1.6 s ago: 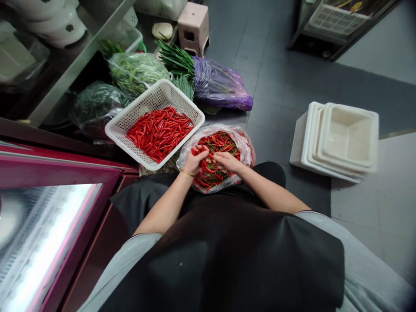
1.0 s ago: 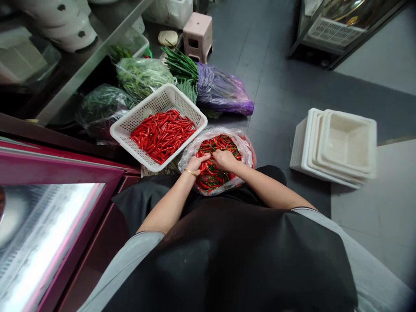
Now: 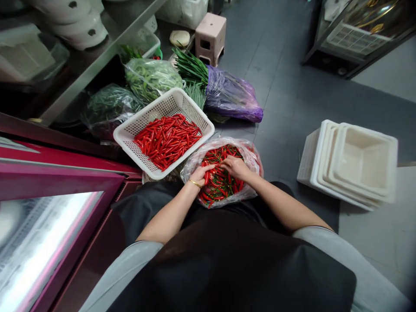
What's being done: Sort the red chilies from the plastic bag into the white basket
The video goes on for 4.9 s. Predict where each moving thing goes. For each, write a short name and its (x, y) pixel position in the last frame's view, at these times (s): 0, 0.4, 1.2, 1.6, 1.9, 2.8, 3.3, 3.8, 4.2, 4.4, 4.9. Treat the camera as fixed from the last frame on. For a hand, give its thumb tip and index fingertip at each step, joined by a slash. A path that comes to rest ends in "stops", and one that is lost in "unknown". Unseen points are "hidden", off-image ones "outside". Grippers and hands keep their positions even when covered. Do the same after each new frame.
handful of red chilies: (206, 172) (205, 164) (201, 173) (212, 188) (188, 168) hidden hidden hidden hidden hidden hidden
handful of red chilies: hidden hidden hidden hidden hidden hidden hidden (213, 175) (199, 166) (208, 169) (199, 171)
left hand: (217, 167)/(216, 166) (213, 165)/(212, 163) (216, 170)/(216, 166) (225, 189)/(227, 181) (200, 160)/(196, 159) (228, 181)/(224, 185) (216, 173)/(215, 174) (219, 172)/(217, 178) (209, 163)/(205, 168) (217, 163)/(214, 169) (204, 167)/(204, 166)
right hand: (222, 164)/(223, 165) (217, 166)/(221, 166) (221, 178)/(220, 178) (222, 181)/(221, 182) (232, 168)/(231, 160) (225, 179)/(229, 184) (226, 176)/(228, 176) (215, 171)/(218, 177) (213, 156)/(218, 154) (218, 168)/(221, 168) (208, 160)/(209, 157)

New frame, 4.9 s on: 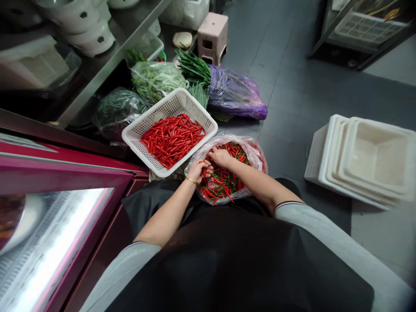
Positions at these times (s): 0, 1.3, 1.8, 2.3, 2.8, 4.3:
handful of red chilies: (203, 168) (212, 167) (203, 163) (219, 176) (221, 179) (212, 170)
left hand: (208, 164)/(208, 164) (223, 166)/(215, 169) (212, 159)/(207, 166) (230, 180)/(223, 180) (233, 184)/(221, 184) (222, 175)/(217, 174)
right hand: (212, 157)/(213, 155) (224, 165)/(228, 164) (221, 158)/(226, 157) (224, 172)/(227, 176) (222, 174)/(229, 179) (218, 161)/(220, 167)

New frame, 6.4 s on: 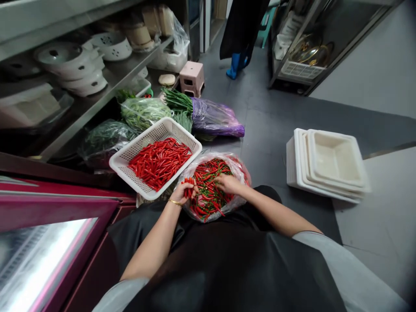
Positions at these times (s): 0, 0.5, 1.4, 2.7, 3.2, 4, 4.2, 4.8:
handful of red chilies: (188, 187) (195, 181) (202, 193) (193, 184) (196, 188) (190, 182) (194, 188) (193, 186)
left hand: (194, 185)/(196, 184) (202, 182)/(200, 180) (209, 188)/(208, 189) (204, 181)/(200, 184) (204, 184)/(201, 185) (202, 186)/(199, 186) (203, 185)/(200, 186) (205, 188)/(204, 185)
right hand: (218, 183)/(215, 180) (214, 176)/(216, 177) (221, 176)/(219, 172) (224, 188)/(227, 187) (224, 185)/(227, 184) (217, 180)/(216, 178) (211, 179)/(213, 178) (215, 196)/(220, 194)

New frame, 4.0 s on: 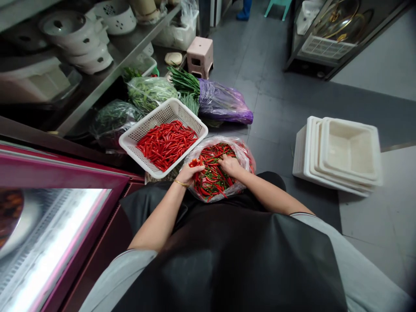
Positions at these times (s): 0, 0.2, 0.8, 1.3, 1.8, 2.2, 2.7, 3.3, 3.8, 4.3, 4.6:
handful of red chilies: (196, 164) (199, 170) (199, 167) (192, 166) (203, 162) (196, 161) (197, 162) (202, 163) (205, 164) (203, 155) (163, 139)
left hand: (207, 168)/(204, 168) (208, 167)/(205, 168) (210, 169)/(209, 167) (200, 167)/(199, 162) (213, 166)/(208, 162) (206, 161)/(201, 159) (206, 163)/(204, 160) (204, 167)/(204, 160) (207, 171)/(207, 163) (211, 159)/(205, 154) (179, 146)/(167, 132)
right hand: (222, 165)/(221, 163) (216, 163)/(217, 163) (218, 180)/(224, 178) (220, 169)/(225, 169) (212, 173)/(213, 173) (222, 153)/(226, 153) (218, 156)/(221, 157) (212, 168)/(215, 169) (212, 165)/(213, 164) (212, 154)/(214, 162) (214, 172)/(214, 173)

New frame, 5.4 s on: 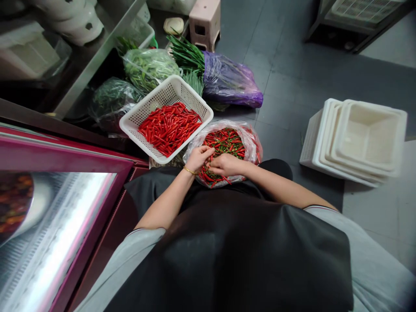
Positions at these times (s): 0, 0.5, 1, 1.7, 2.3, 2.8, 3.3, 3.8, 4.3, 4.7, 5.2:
handful of red chilies: hidden (203, 155) (207, 147) (201, 149) (202, 149) (197, 161) (208, 150) (209, 153) (206, 159) (213, 151) (206, 151)
left hand: (213, 147)/(210, 154) (208, 148)/(206, 154) (215, 149)/(213, 151) (210, 145)/(205, 150) (213, 148)/(205, 151) (203, 155)/(203, 156) (215, 146)/(213, 152) (220, 156)/(213, 158) (214, 163)/(210, 163) (220, 157)/(215, 158) (217, 154)/(211, 154)
right hand: (212, 166)/(217, 169) (217, 155)/(220, 154) (209, 141)/(214, 150) (210, 151)/(211, 151) (212, 144)/(212, 147) (212, 165)/(217, 164) (219, 160)/(223, 169) (217, 152)/(219, 157) (218, 167)/(221, 164) (227, 149)/(225, 155) (225, 150)/(227, 151)

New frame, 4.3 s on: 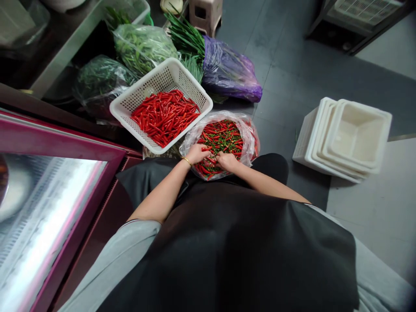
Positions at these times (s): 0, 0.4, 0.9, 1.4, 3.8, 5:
handful of red chilies: (205, 150) (213, 142) (205, 142) (212, 141) (206, 113) hidden
left hand: (213, 154)/(209, 155) (220, 149)/(215, 149) (217, 145)/(211, 145) (224, 142)/(214, 143) (218, 118)/(212, 120) unknown
right hand: (216, 159)/(219, 157) (227, 140)/(225, 147) (224, 143)/(226, 144) (221, 133)/(221, 135) (211, 159)/(210, 161) (228, 145)/(230, 145)

